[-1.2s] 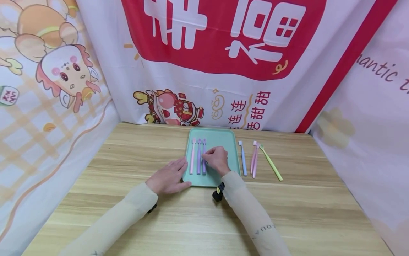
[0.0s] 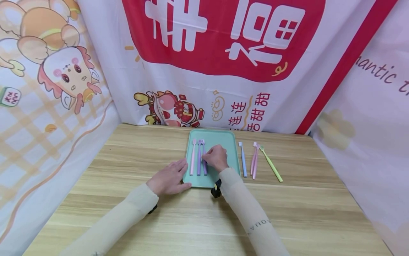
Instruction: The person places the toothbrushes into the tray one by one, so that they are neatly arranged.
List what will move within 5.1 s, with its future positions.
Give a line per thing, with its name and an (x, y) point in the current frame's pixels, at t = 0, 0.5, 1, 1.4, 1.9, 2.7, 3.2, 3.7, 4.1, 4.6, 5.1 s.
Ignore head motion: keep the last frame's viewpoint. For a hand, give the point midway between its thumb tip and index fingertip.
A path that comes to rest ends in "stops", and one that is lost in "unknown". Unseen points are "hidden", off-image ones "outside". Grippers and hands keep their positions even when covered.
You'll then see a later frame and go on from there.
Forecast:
right hand: (200, 158) (202, 158) (202, 158) (202, 159) (202, 159) (212, 153) (231, 148) (251, 154) (264, 158) (268, 164) (267, 167)

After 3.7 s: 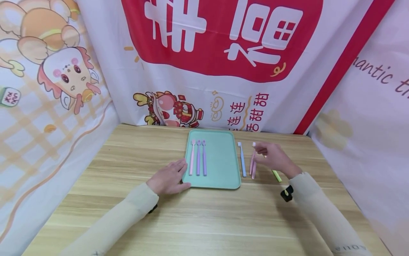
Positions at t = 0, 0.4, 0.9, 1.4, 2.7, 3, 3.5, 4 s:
lime green toothbrush: (272, 168) (272, 168) (272, 168) (269, 164) (271, 163) (271, 162) (274, 161) (273, 158)
right hand: (250, 154) (263, 158) (267, 164) (266, 167) (266, 165) (267, 163) (269, 162) (268, 159)

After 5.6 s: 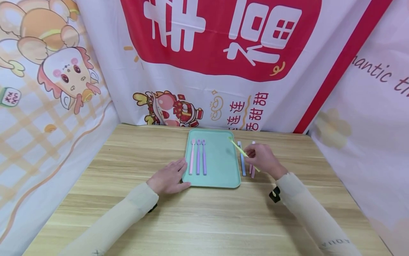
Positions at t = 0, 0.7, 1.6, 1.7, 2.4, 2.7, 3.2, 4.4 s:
lime green toothbrush: (245, 154) (227, 153) (216, 152) (215, 153) (210, 156) stops
right hand: (241, 156) (224, 154) (212, 153) (212, 153) (206, 156) stops

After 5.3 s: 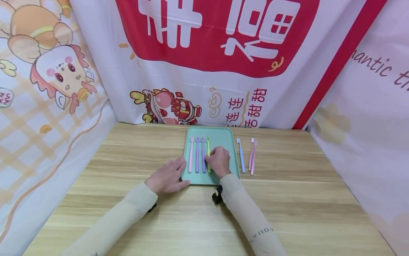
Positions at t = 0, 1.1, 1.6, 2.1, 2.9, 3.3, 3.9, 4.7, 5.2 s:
right hand: (204, 157) (204, 158) (204, 158) (204, 159) (209, 153) (222, 147) (247, 144) (255, 150) (253, 154)

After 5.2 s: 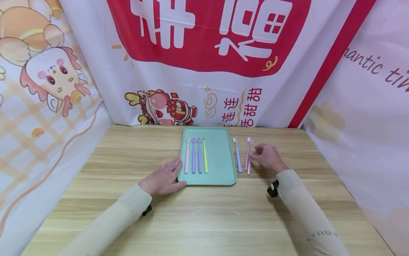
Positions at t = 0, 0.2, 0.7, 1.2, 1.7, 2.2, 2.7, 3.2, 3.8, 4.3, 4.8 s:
pink toothbrush: (250, 157) (250, 157) (250, 157) (250, 157) (253, 156) (255, 156) (257, 156) (258, 155) (257, 154) (253, 153) (248, 152)

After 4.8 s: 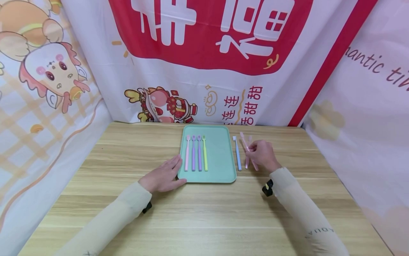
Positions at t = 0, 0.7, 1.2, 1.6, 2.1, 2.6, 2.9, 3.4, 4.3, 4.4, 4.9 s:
pink toothbrush: (249, 151) (240, 149) (232, 150) (225, 150) (217, 148) (214, 150) (212, 151) (211, 153) stops
right hand: (244, 152) (236, 150) (228, 151) (222, 151) (214, 149) (211, 150) (209, 151) (207, 152) stops

